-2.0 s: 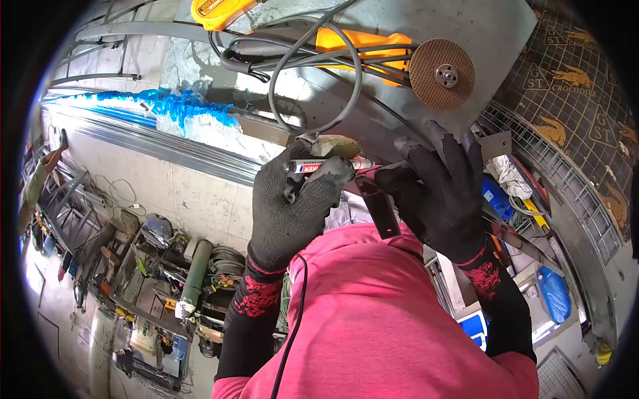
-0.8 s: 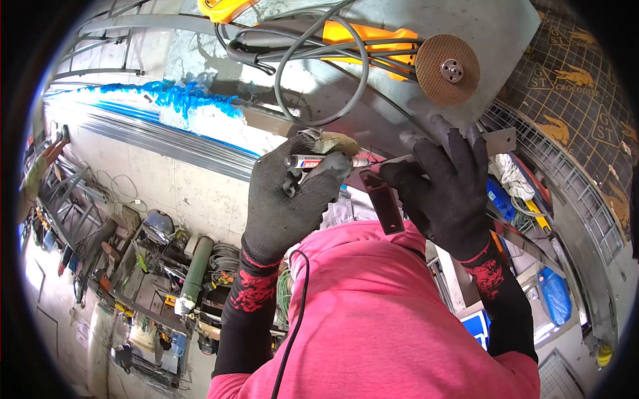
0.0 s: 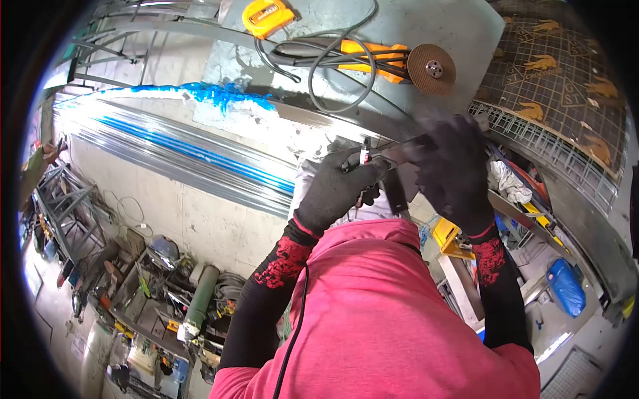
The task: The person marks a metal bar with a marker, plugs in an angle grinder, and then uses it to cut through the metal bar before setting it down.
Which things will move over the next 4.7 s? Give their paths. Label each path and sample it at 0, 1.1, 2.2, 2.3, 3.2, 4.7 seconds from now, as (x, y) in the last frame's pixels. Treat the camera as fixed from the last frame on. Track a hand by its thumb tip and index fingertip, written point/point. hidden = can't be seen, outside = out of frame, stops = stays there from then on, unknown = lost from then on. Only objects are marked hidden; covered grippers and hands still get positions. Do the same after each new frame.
white marker pen: (364, 158) (295, 201) (312, 208) (338, 186) (338, 198) (343, 170)
metal try square: (394, 160) (369, 195) (342, 198) (375, 179) (416, 120) (414, 126)
left hand: (379, 165)/(382, 174) (314, 221)/(326, 196) (334, 213)/(342, 196) (365, 197)/(370, 176) (308, 187)/(334, 175) (349, 173)/(354, 160)
right hand: (423, 170)/(415, 153) (363, 220)/(369, 200) (414, 193)/(425, 131) (407, 198)/(417, 129) (388, 156)/(411, 145) (387, 161)/(405, 147)

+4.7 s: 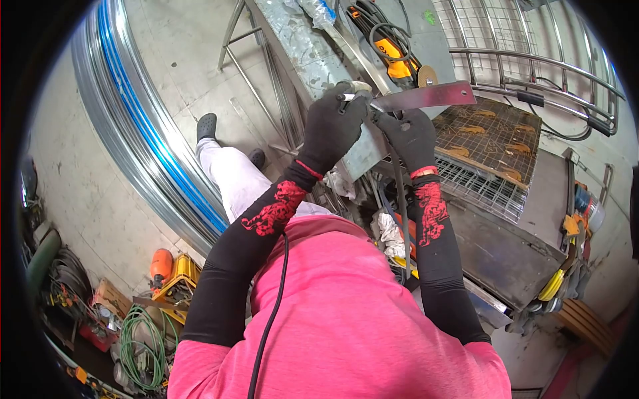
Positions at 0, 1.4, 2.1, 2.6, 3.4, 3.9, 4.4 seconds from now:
white marker pen: (349, 97) (410, 94) (192, 84) (124, 238) hidden hidden (183, 146)
metal try square: (417, 99) (426, 107) (507, 129) (428, 109) hidden hidden hidden
left hand: (361, 98)/(363, 95) (423, 103)/(405, 93) outside (67, 251)/(90, 185) (122, 225)/(135, 181) (167, 205)/(169, 193) (166, 142)/(195, 155)
right hand: (377, 117)/(391, 117) (391, 120)/(403, 109) (487, 126)/(487, 110) (434, 90)/(426, 90) (416, 83)/(422, 82) (412, 80)/(420, 74) (489, 100)/(488, 89)

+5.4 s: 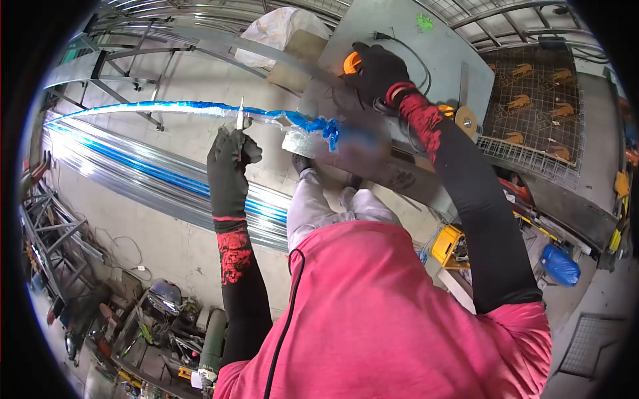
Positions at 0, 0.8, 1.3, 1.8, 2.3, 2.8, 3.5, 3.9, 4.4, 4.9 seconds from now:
white marker pen: (241, 120) (294, 90) (310, 98) (256, 126) (293, 91) (407, 84) (414, 120) (390, 149) (378, 116) (366, 86)
orange tape measure: (353, 64) (449, 78) (447, 82) (446, 87) stops
left hand: (239, 139)/(246, 132) (300, 99)/(303, 104) (316, 104)/(322, 109) (255, 136)/(260, 137) (290, 104)/(296, 112) (425, 112)/(427, 102) (407, 138)/(427, 132) (388, 158)/(401, 152) (410, 79)/(402, 58) (421, 124)/(429, 104)
right hand: (345, 80)/(360, 49) (442, 85)/(455, 62) (413, 70)/(417, 67) (408, 83)/(415, 80) (480, 67)/(466, 59) (440, 127)/(434, 108) (475, 150)/(478, 141) (432, 175)/(435, 160) (468, 199)/(478, 181) (464, 205)/(469, 189)

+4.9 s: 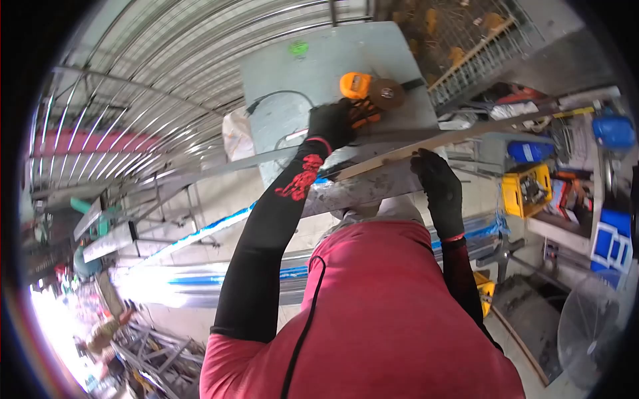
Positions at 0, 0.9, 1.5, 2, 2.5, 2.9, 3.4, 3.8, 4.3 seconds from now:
orange tape measure: (354, 85) (346, 152) (327, 288) (356, 109) (373, 265) hidden hidden hidden hidden
orange corded angle grinder: (361, 113) (328, 21) (151, 248) (273, 368) (287, 334) (210, 293) (231, 348) (246, 336) (186, 228)
left hand: (356, 130)/(349, 108) (350, 32)/(284, 20) (161, 314)/(146, 278) (291, 371)/(277, 354) (295, 358)/(289, 347) outside (264, 359)/(225, 362) outside outside
right hand: (426, 172)/(421, 153) (413, 69)/(379, 62) (312, 276)/(261, 252) (355, 111)/(338, 89) (293, 338)/(268, 325) (183, 303)/(163, 280) (248, 358)/(214, 340) (267, 333)/(229, 334) (160, 228)/(153, 223)

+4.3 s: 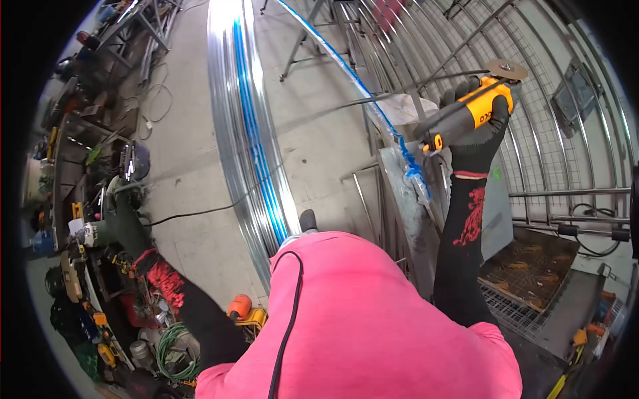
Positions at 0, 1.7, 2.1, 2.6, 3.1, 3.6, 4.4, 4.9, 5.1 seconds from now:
orange corded angle grinder: (477, 108) (369, 56) (220, 49) (131, 70) (122, 10) (131, 14) (139, 24) (147, 35) (152, 43)
left hand: (116, 190)/(115, 181) (96, 126)/(104, 126) (151, 55)/(158, 52) (128, 103)/(130, 102) (100, 148)/(102, 145) (88, 134)/(91, 135) (95, 115)/(98, 116) (102, 124)/(102, 125) (97, 112)/(103, 111)
right hand: (501, 103)/(480, 80) (387, 50)/(361, 38) (225, 33)/(211, 46) (129, 59)/(134, 55) unknown

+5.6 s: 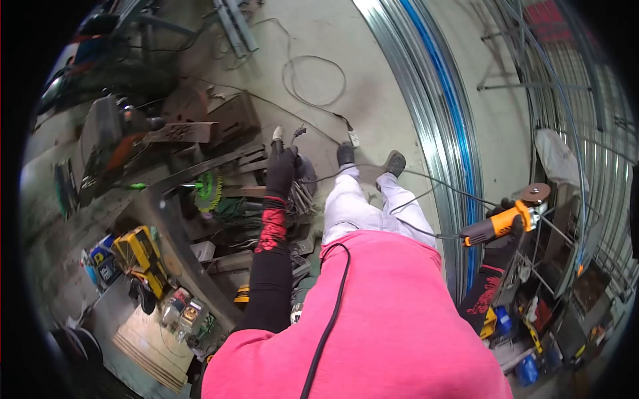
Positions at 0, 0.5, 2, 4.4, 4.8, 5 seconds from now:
orange corded angle grinder: (504, 221) (467, 209) (441, 194) (484, 273) (498, 273) (496, 283)
left hand: (293, 145)/(297, 142) (350, 150)/(349, 152) (353, 143)/(348, 148) (472, 289)/(477, 282) (489, 286)/(492, 280) (491, 295)/(491, 287)
right hand: (520, 219)/(513, 201) (478, 203)/(471, 198) (450, 188)/(444, 186) (417, 307)/(420, 300) (407, 319)/(408, 313) (449, 312)/(449, 306)

